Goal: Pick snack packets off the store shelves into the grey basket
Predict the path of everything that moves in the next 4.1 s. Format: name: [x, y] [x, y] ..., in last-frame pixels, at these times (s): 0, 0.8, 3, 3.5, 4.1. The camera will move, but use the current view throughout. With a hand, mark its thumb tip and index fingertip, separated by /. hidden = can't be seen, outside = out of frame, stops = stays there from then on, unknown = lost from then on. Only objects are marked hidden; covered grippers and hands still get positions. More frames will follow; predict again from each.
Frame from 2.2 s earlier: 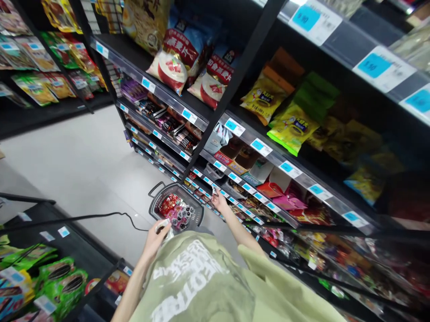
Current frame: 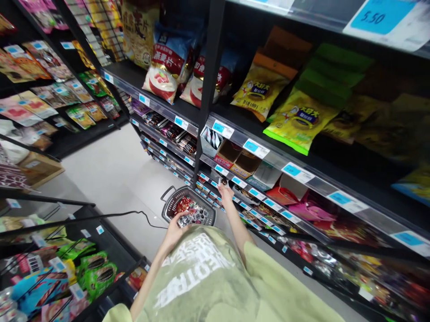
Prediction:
small white packet with dark round snack: [184, 220] [181, 216] [189, 217] [192, 208] hidden
left hand: [190, 225]/[189, 213] [186, 223]/[183, 206] [184, 215]/[184, 212] [181, 215]/[181, 211] [180, 219]/[180, 216]
right hand: [221, 182]/[223, 185] [189, 216]/[187, 217] [189, 224]/[187, 217] [195, 209]/[193, 205] [224, 178]/[222, 179]

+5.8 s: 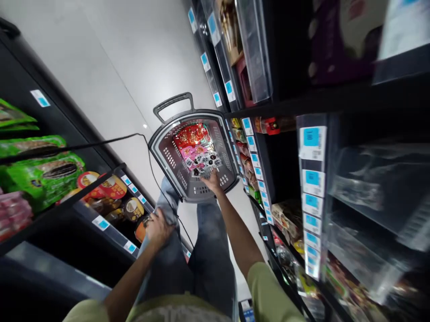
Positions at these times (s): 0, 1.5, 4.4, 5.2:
left hand: [176, 218]/[160, 207] [162, 202]/[154, 193] unknown
right hand: [200, 177]/[210, 167] [198, 163]/[197, 159] outside outside

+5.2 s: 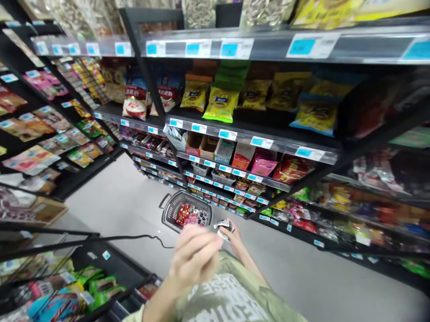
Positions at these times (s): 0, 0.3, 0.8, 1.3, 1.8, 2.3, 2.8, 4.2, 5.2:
small white packet with dark round snack: [224, 225] [211, 220] [185, 204] [181, 186] [174, 186] [172, 185] [158, 183] [199, 166] hidden
small white packet with dark round snack: [223, 233] [219, 225] [197, 216] [196, 220] [206, 224] [200, 226] [200, 227] [204, 230] [191, 213]
left hand: [218, 240]/[228, 230] [205, 229]/[219, 219] [187, 208]/[189, 201] [181, 187]/[180, 182] [173, 186]/[174, 181] [174, 189]/[174, 178] [158, 181]/[159, 185] [202, 167]/[204, 164] [190, 210]/[190, 211]
right hand: [221, 227]/[224, 218] [213, 225]/[215, 215] [192, 214]/[194, 208] [196, 217]/[200, 213] [207, 220]/[211, 217] [201, 221]/[206, 219] [201, 222]/[205, 219] [207, 223]/[211, 222] [191, 215]/[193, 218]

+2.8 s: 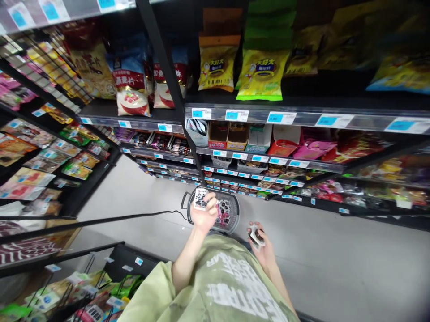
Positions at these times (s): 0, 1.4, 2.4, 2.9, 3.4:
small white packet with dark round snack: [201, 199] [227, 161] hidden hidden hidden
small white packet with dark round snack: [256, 236] [262, 239] [241, 221] stops
left hand: [200, 197]/[202, 200] [233, 162]/[231, 158] [239, 219]/[236, 218] [238, 219]/[233, 219] [237, 218]/[229, 217]
right hand: [257, 230]/[257, 224] [265, 231]/[265, 226] [244, 225]/[243, 226] [248, 222]/[246, 223] [246, 222]/[244, 221]

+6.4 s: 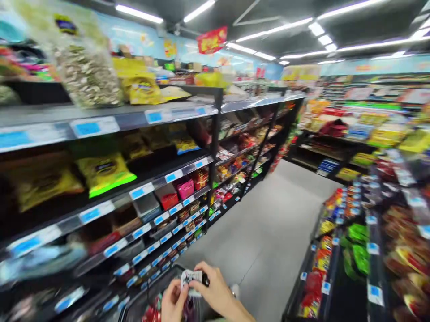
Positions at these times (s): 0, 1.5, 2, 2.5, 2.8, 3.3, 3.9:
small white packet with dark round snack: [191, 283] [178, 314] [187, 319] outside outside outside outside
right hand: [194, 284]/[193, 274] [177, 313]/[177, 301] [182, 320]/[182, 306] [199, 314]/[196, 310] [173, 321]/[172, 321] outside outside/[173, 321]

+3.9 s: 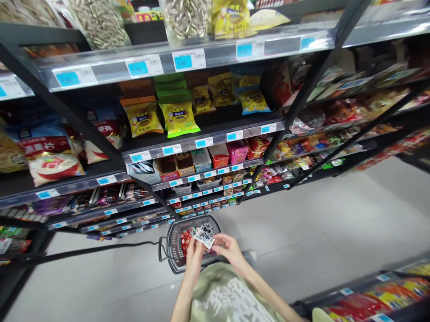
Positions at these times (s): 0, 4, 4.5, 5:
left hand: [202, 239]/[204, 233] [206, 302]/[209, 309] unknown
right hand: [213, 246]/[213, 239] [231, 265]/[229, 264] [223, 245]/[223, 247] [205, 248]/[203, 242]

